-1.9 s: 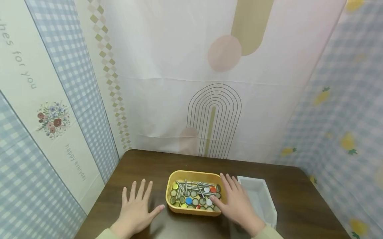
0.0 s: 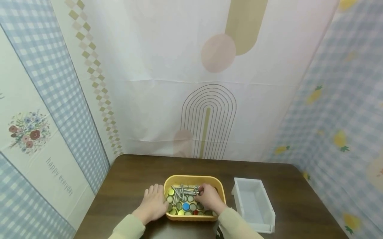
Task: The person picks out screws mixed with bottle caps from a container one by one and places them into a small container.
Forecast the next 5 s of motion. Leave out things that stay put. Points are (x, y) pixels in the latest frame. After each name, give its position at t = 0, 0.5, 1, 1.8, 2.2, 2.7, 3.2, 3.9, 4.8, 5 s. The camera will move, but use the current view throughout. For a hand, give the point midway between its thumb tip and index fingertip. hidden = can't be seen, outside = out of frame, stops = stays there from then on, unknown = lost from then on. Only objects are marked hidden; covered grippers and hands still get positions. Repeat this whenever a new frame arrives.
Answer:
long silver screw: (197, 191) (196, 191) (199, 190) (202, 192) (202, 192) (206, 190) (220, 188) (248, 188) (247, 194) (245, 196)
right hand: (198, 194) (201, 193) (203, 191) (202, 194) (202, 193) (205, 190) (219, 186) (247, 186) (247, 195) (246, 196)

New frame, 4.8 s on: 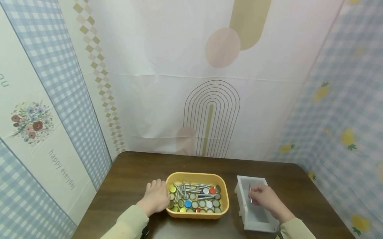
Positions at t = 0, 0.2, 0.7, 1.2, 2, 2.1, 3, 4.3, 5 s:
long silver screw: (206, 198) (206, 198) (206, 198) (206, 198) (206, 198) (206, 198) (206, 198) (202, 197) (204, 190)
right hand: (250, 194) (249, 195) (248, 196) (253, 195) (231, 180) (226, 181) (205, 196) (206, 197) (205, 193)

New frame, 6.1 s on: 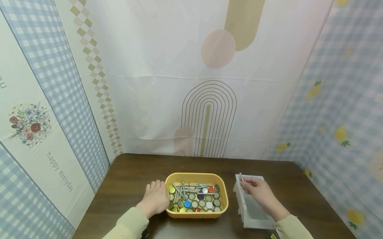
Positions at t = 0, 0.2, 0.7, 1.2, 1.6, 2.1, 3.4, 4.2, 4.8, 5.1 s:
long silver screw: (242, 181) (246, 184) (248, 193) (246, 197) hidden hidden hidden hidden hidden hidden
right hand: (243, 180) (247, 183) (249, 194) (248, 199) (248, 200) (248, 201) (240, 180) (204, 190) (203, 194) (203, 196)

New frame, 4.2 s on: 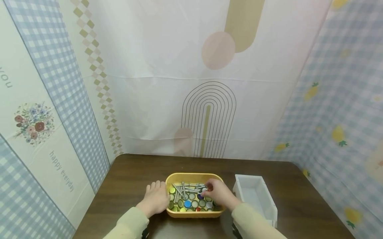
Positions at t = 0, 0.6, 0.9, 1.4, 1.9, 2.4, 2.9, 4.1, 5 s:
long silver screw: (202, 193) (202, 193) (202, 194) (203, 195) (202, 194) (204, 187) (219, 181) (244, 186) (244, 195)
right hand: (204, 190) (203, 194) (203, 195) (206, 195) (206, 196) (204, 188) (218, 178) (246, 184) (246, 197)

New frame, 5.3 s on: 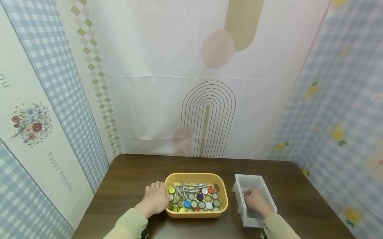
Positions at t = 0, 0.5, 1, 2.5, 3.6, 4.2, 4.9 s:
long silver screw: (183, 190) (183, 190) (183, 190) (183, 190) (184, 187) (206, 180) (240, 178)
right hand: (246, 196) (245, 196) (245, 194) (188, 185) (191, 188) (208, 185) (238, 176)

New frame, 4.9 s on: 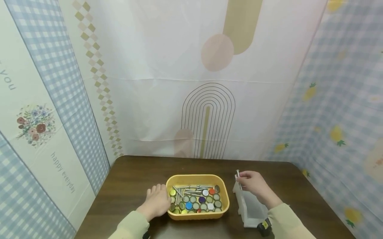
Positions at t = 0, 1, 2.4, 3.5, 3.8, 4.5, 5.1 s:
long silver screw: (239, 179) (246, 193) (246, 196) stops
right hand: (238, 178) (249, 195) (248, 199) (247, 185) (229, 176) (195, 187) (196, 193)

